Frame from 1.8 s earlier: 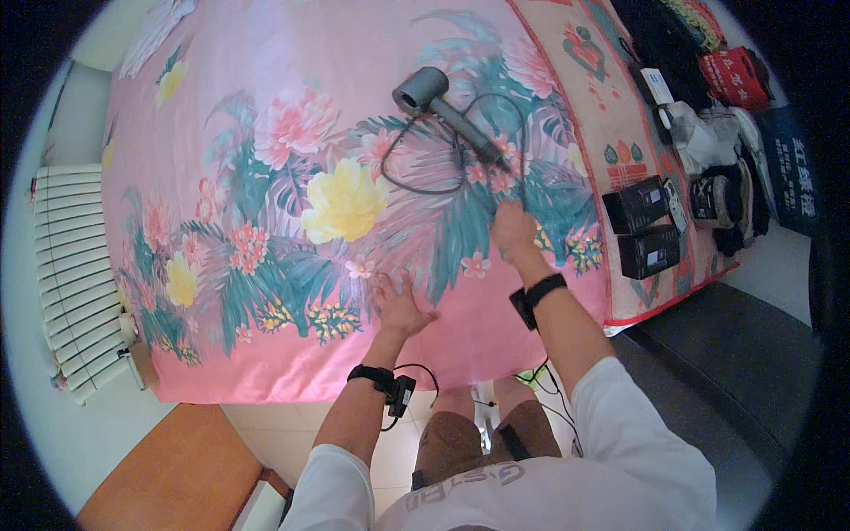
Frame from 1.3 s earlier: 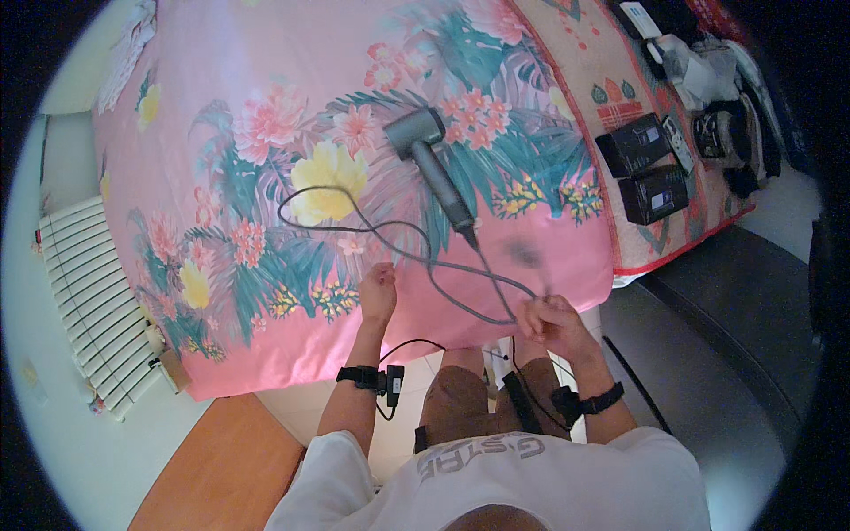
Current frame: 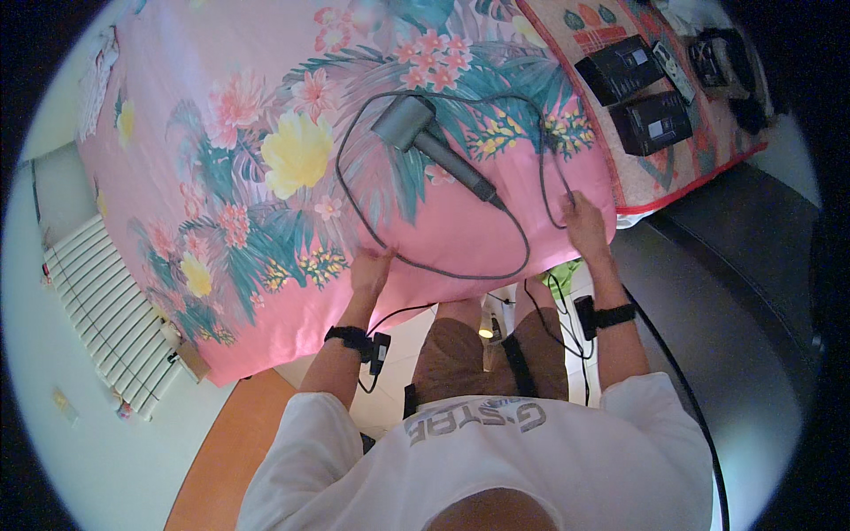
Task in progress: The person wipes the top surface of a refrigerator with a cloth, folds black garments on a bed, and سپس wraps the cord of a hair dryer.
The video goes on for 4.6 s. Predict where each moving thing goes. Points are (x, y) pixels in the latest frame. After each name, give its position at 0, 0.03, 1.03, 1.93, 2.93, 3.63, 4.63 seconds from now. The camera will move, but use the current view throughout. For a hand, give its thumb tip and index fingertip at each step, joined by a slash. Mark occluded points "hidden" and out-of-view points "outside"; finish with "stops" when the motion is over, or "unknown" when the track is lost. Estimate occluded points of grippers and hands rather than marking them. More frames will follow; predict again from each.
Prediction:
gray corded hair dryer: (426, 143) (426, 143) (426, 143) (423, 143) (447, 192) (439, 191) (435, 197)
left hand: (398, 248)/(375, 255) (400, 248)/(378, 254) (474, 274)/(473, 266) (463, 170)/(457, 175) (449, 217)/(463, 229) (452, 231)/(451, 237) (472, 247)/(468, 229)
right hand: (565, 205)/(571, 199) (570, 203)/(577, 198) (605, 191)/(585, 194) (528, 253)/(527, 247) (487, 221)/(494, 215) (517, 206)/(522, 199) (476, 202)/(470, 206)

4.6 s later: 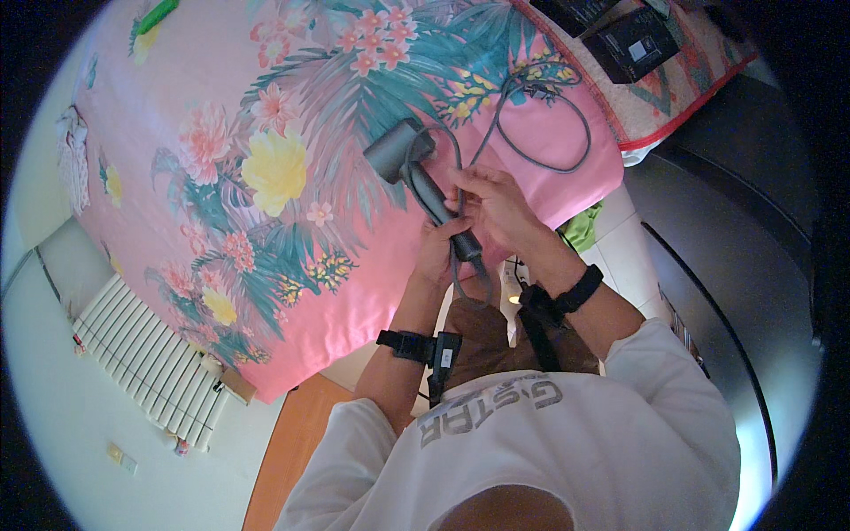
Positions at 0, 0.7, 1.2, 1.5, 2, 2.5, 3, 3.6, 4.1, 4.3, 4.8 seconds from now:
gray corded hair dryer: (416, 178) (377, 181) (267, 236) (276, 241) (371, 173) (375, 178) (366, 176) (379, 167) (385, 175) (359, 173) (392, 170)
left hand: (467, 220)/(460, 203) (421, 219)/(416, 201) (280, 222)/(282, 218) (284, 227)/(284, 226) (420, 199)/(407, 204) (378, 202)/(404, 207) (400, 224)/(394, 213) (423, 193)/(430, 190) (428, 207)/(430, 199) (399, 209)/(405, 199) (411, 242)/(399, 222)
right hand: (457, 172)/(454, 178) (457, 183)/(461, 175) (540, 176)/(530, 167) (545, 230)/(535, 223) (430, 219)/(427, 207) (397, 174)/(408, 163) (436, 152)/(449, 140) (458, 151)/(462, 165) (425, 175)/(441, 166) (479, 237)/(481, 222) (540, 174)/(533, 159)

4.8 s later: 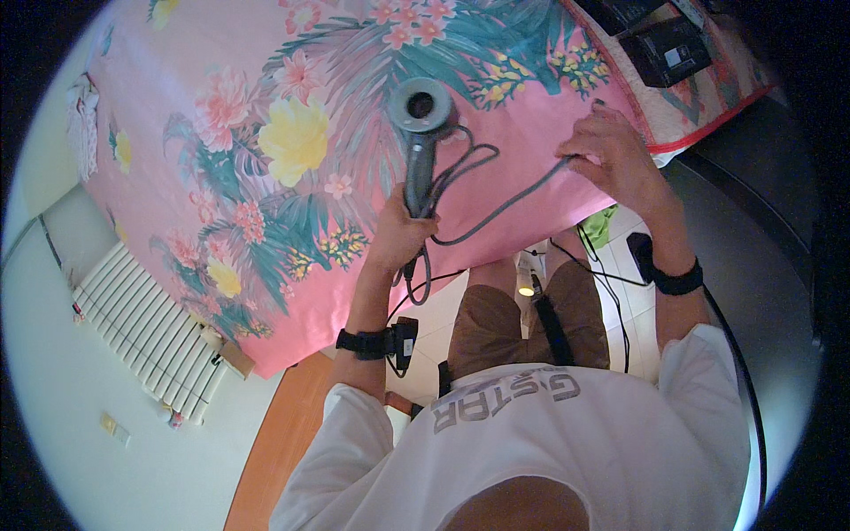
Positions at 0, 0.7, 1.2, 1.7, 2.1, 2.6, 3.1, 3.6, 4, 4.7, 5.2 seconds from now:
gray corded hair dryer: (420, 146) (438, 129) (476, 165) (503, 150) (483, 146) (480, 143) (483, 145) (491, 146) (498, 150) stops
left hand: (433, 222)/(421, 200) (464, 219)/(458, 187) (453, 231)/(438, 189) (469, 216)/(451, 178) (475, 210)/(453, 170) (490, 216)/(466, 176) (496, 219)/(482, 180) (510, 217)/(505, 189) (514, 216)/(491, 189) (505, 224)/(490, 198) (503, 223)/(491, 192)
right hand: (573, 165)/(566, 149) (542, 192)/(528, 186) (514, 291)/(491, 257) (474, 201)/(474, 192) (497, 229)/(500, 204) (491, 223)/(488, 213) (507, 220)/(501, 211) (532, 230)/(533, 218) (519, 239)/(526, 219) (519, 225)/(526, 209) (517, 235)/(515, 214)

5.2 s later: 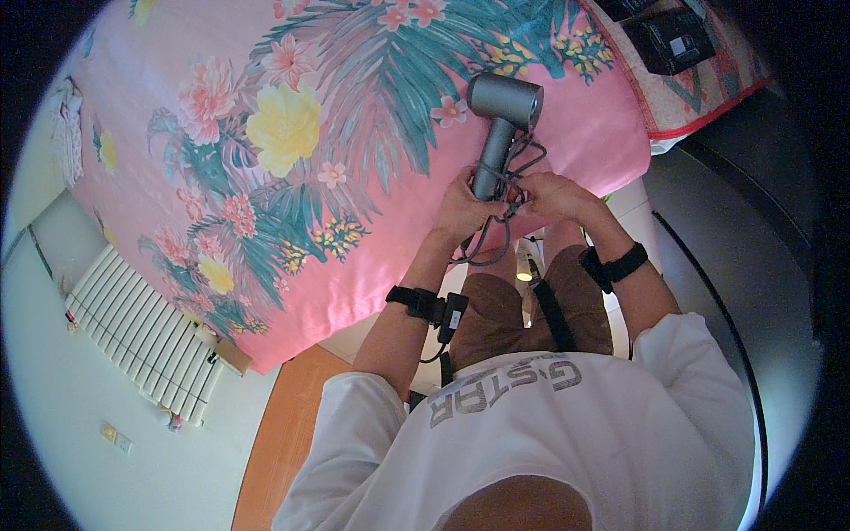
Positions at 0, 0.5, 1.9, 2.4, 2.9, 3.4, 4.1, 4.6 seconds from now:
gray corded hair dryer: (498, 138) (495, 139) (461, 128) (439, 129) (426, 132) stops
left hand: (504, 210)/(491, 178) (508, 210)/(496, 187) (470, 164)/(485, 163) (456, 161)/(470, 157) (415, 163)/(446, 164) (425, 161)/(451, 159) (442, 173)/(444, 172) (412, 167)/(442, 166)
right hand: (519, 222)/(516, 200) (527, 197)/(524, 188) (484, 183)/(495, 155) (500, 189)/(478, 169) (526, 183)/(510, 164) (498, 205)/(483, 174) (492, 201)/(481, 185) (489, 215)/(491, 209)

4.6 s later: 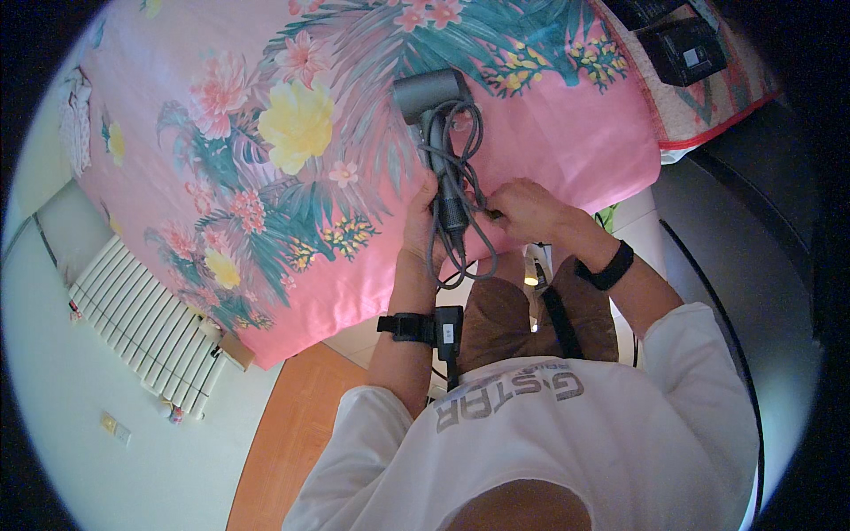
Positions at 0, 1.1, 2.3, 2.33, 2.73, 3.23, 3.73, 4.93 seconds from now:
left hand: (424, 169)/(454, 169) (448, 192)/(457, 182) (432, 191)/(464, 187) (432, 191)/(463, 189) (397, 177)/(462, 178) (420, 170)/(455, 177) (462, 179)/(454, 169) (455, 170)/(436, 174)
right hand: (499, 220)/(501, 214) (488, 210)/(485, 202) (495, 261)/(490, 262) (497, 260)/(491, 257) (505, 155)/(490, 143) (498, 206)/(483, 192) (503, 231)/(493, 227) (493, 193)/(498, 202)

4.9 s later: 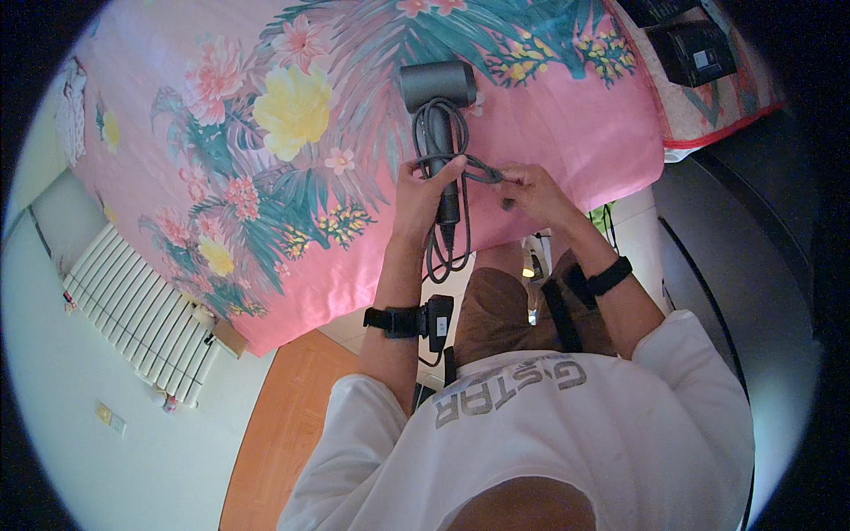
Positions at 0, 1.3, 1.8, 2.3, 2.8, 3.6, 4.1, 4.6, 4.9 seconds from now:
gray corded hair dryer: (440, 126) (440, 125) (434, 123) (500, 113) (584, 107) (584, 97) (589, 105) (602, 100) (662, 65)
left hand: (457, 160)/(436, 163) (428, 141)/(455, 152) (429, 146)/(454, 161) (520, 188)/(482, 159) (424, 131)/(409, 123) outside outside outside outside
right hand: (494, 184)/(498, 193) (500, 215)/(496, 209) (510, 190)/(514, 194) (480, 150)/(488, 145) (570, 136)/(570, 114) (559, 110)/(590, 104) (566, 112)/(599, 105) (588, 116)/(599, 113) (680, 94)/(671, 77)

